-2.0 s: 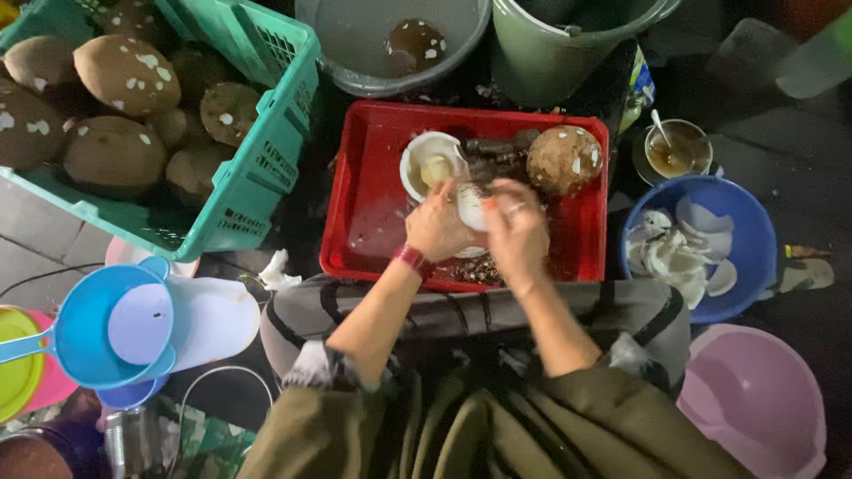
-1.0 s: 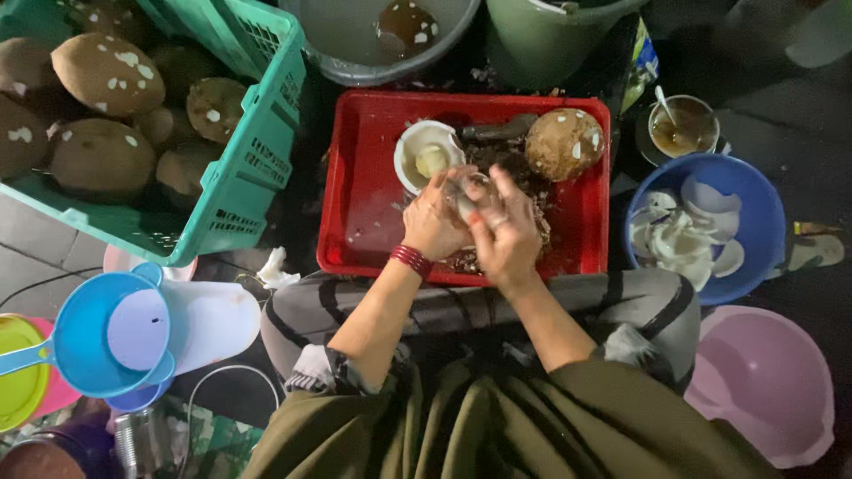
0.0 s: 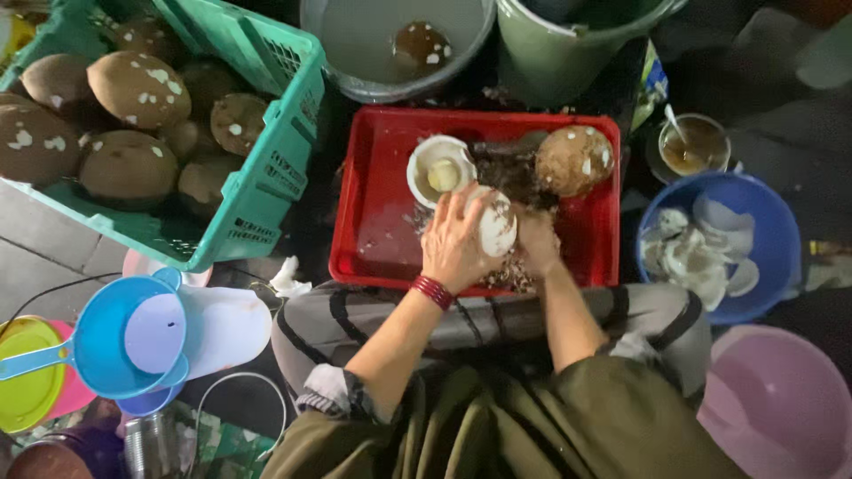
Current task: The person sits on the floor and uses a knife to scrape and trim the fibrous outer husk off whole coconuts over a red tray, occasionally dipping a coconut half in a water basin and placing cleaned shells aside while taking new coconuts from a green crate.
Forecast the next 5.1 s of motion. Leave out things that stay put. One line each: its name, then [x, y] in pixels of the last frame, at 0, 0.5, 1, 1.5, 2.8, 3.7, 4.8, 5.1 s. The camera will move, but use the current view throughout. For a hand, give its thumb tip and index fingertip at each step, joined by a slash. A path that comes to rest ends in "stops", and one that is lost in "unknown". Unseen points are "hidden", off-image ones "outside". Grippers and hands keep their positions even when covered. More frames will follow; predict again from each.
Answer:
peeled white coconut: [489, 224] [488, 201] [507, 230] [518, 226] [518, 215] [497, 215] [533, 244] [520, 243]
small metal peeler: [507, 175] [521, 181] [551, 181] [493, 220] [542, 206] [510, 159] [577, 194] [565, 206]
left hand: [500, 252]/[488, 189] [504, 236]/[490, 171] [525, 264]/[501, 199] [532, 249]/[511, 186] [542, 252]/[507, 175] [518, 263]/[503, 191] [543, 284]/[522, 206] [542, 297]/[506, 210]
right hand: [505, 221]/[512, 182] [517, 181]/[510, 182] [553, 208]/[539, 207] [544, 216]/[551, 198] [544, 209]/[543, 198] [517, 195]/[513, 195] [571, 221]/[554, 215] [563, 225]/[547, 219]

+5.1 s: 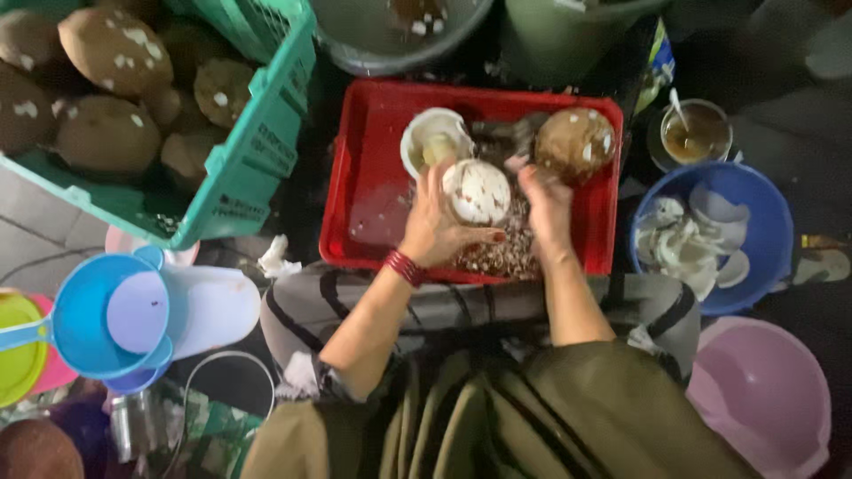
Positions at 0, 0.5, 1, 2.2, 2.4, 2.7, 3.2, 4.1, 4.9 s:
peeled white coconut: [475, 193] [468, 203] [397, 71] [386, 11] outside [397, 11] [366, 108] [379, 143] [244, 95]
long knife with gray handle: [507, 129] [507, 129] [507, 129] [507, 129] [507, 129] [507, 129] [488, 127] [382, 142] [207, 117]
small metal peeler: [518, 162] [491, 184] hidden hidden hidden [514, 195] [514, 195] [514, 195] hidden
left hand: [493, 243]/[463, 161] [487, 236]/[468, 168] [426, 104]/[376, 42] outside outside outside [317, 122]/[355, 95] [331, 139]/[368, 117] [166, 127]/[216, 80]
right hand: [518, 182]/[506, 177] [503, 194]/[499, 183] [456, 96]/[455, 77] outside outside [505, 96]/[499, 91] [497, 141]/[502, 115] [428, 188]/[435, 154] [328, 157]/[317, 146]

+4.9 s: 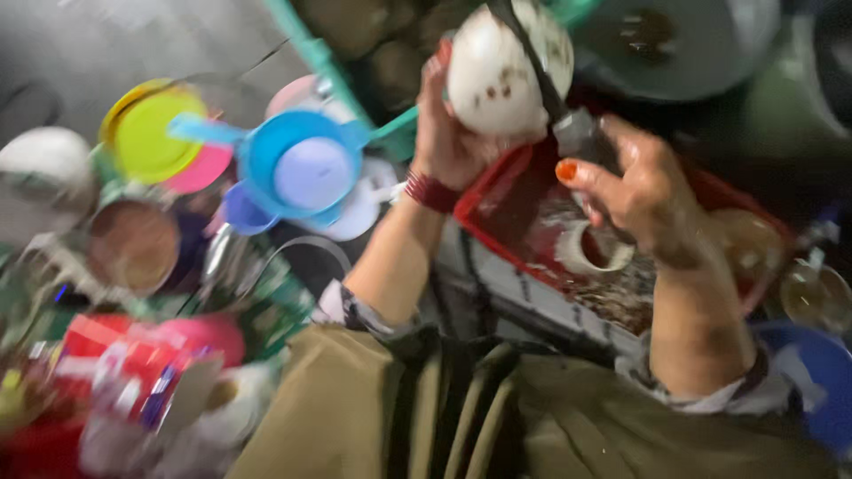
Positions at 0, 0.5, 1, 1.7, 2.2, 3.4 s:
peeled white coconut: [509, 69] [245, 86] [247, 96] [264, 72] [455, 52] [617, 157]
long knife with gray handle: [549, 96] [277, 92] [364, 113] [576, 123] [548, 178] [663, 197]
left hand: [433, 60]/[490, 42] [171, 76]/[218, 57] [271, 92]/[201, 40] [312, 120]/[279, 28] [381, 89]/[430, 47] [559, 132]/[604, 122]
right hand: [573, 172]/[563, 155] [329, 152]/[343, 120] [409, 173]/[416, 157] [565, 167]/[569, 170] [550, 227]/[548, 214] [635, 254]/[652, 232]

